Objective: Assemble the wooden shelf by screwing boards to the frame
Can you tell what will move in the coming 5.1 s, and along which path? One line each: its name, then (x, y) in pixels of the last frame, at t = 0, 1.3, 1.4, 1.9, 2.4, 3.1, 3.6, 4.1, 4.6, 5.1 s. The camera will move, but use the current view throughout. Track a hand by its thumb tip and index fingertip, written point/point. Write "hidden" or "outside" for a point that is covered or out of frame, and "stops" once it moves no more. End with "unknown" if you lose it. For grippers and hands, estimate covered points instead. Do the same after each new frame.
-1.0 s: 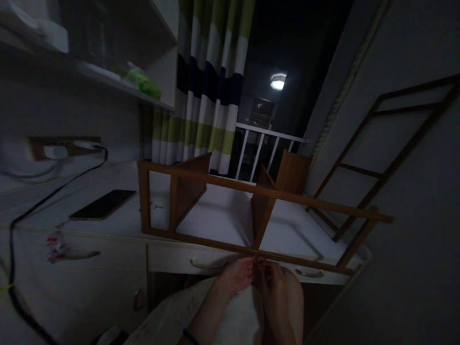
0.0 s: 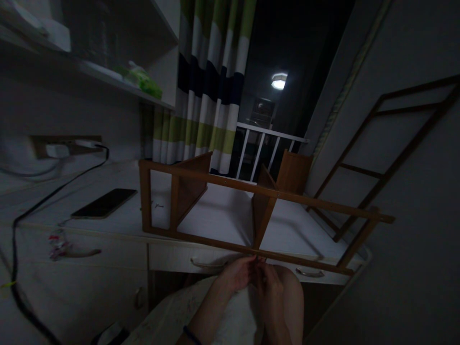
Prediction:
small metal hex key: (259, 263) (249, 265) (247, 264) (257, 263) (268, 261) (264, 263) (258, 263) (255, 262) (257, 259) hidden
right hand: (261, 277)/(254, 266) (261, 271)/(251, 263) (259, 269)/(252, 265) (258, 262)/(258, 261) (266, 261)/(264, 260) (264, 270)/(262, 268) (257, 274)/(254, 274) (255, 276)/(249, 267) (258, 276)/(250, 263) (256, 268)/(249, 265)

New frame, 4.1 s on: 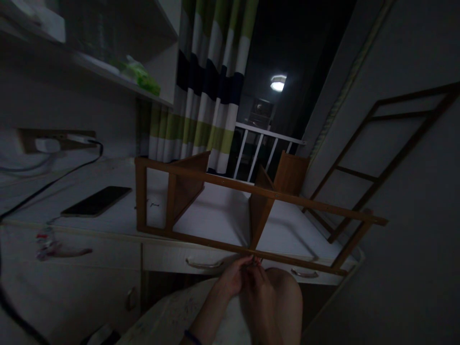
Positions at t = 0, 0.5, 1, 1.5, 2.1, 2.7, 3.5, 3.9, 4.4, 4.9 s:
small metal hex key: (252, 263) (253, 260) hidden hidden (266, 263) (260, 265) (258, 264) (255, 261) hidden hidden
right hand: (251, 277)/(245, 268) (254, 277)/(246, 263) (252, 268)/(245, 266) (250, 263)/(248, 262) (263, 261)/(268, 254) (262, 271)/(260, 272) (251, 280)/(243, 268) (254, 281)/(242, 268) (248, 270)/(240, 267) (258, 253)/(257, 254)

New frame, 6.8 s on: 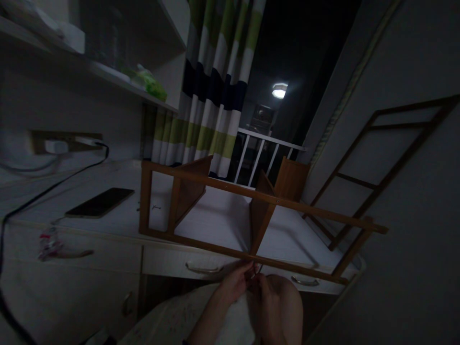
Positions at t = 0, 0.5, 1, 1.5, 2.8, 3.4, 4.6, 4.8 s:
right hand: (258, 287)/(253, 280) (257, 291)/(251, 281) (247, 271)/(240, 267) (250, 255)/(247, 256) (265, 282)/(264, 273) (264, 293)/(259, 278) (248, 283)/(248, 278) (248, 281)/(248, 274)

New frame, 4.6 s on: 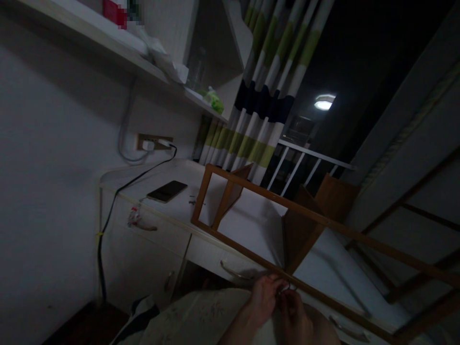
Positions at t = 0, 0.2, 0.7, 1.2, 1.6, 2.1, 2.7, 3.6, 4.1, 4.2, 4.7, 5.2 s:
left hand: (273, 280)/(281, 277) (272, 278)/(279, 278) (268, 272)/(275, 277) (269, 272)/(278, 276) (278, 279)/(283, 276) (283, 284)/(282, 277) (278, 284)/(281, 275) (276, 282)/(282, 276) (276, 284)/(281, 278) (276, 284)/(282, 278) (275, 281)/(285, 279) (277, 279)/(286, 278)
right hand: (282, 300)/(281, 294) (281, 298)/(281, 290) (286, 299)/(279, 287) (282, 284)/(280, 280) (297, 279)/(297, 284) (300, 288)/(301, 290) (297, 302)/(295, 297) (289, 305)/(287, 298) (289, 302)/(282, 293) (289, 302)/(282, 292) (287, 298)/(283, 290) (290, 284)/(288, 286)

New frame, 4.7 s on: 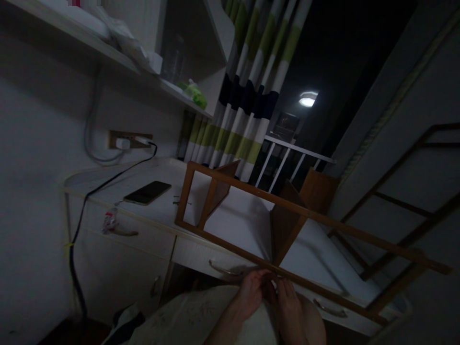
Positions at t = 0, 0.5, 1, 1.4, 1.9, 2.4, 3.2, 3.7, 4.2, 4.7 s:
small metal hex key: (275, 281) (276, 274) (282, 276) (284, 280) (283, 280) (281, 280) (276, 281) (273, 281) (272, 278) (275, 278)
right hand: (274, 289)/(270, 282) (276, 276)/(275, 278) (281, 277)/(285, 276) (283, 285)/(282, 282) (282, 284)/(285, 284) (282, 285)/(287, 288) unknown

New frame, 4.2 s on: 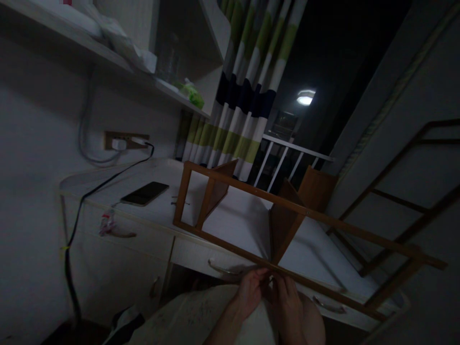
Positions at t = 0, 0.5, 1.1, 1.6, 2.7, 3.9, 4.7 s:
left hand: (262, 273)/(270, 269) (262, 272)/(270, 270) (262, 272)/(271, 269) (262, 273)/(270, 270) (260, 273)/(269, 270) (260, 273)/(269, 271) (256, 266)/(269, 272)
right hand: (275, 286)/(273, 276) (274, 283)/(270, 275) (276, 275)/(279, 275) unknown

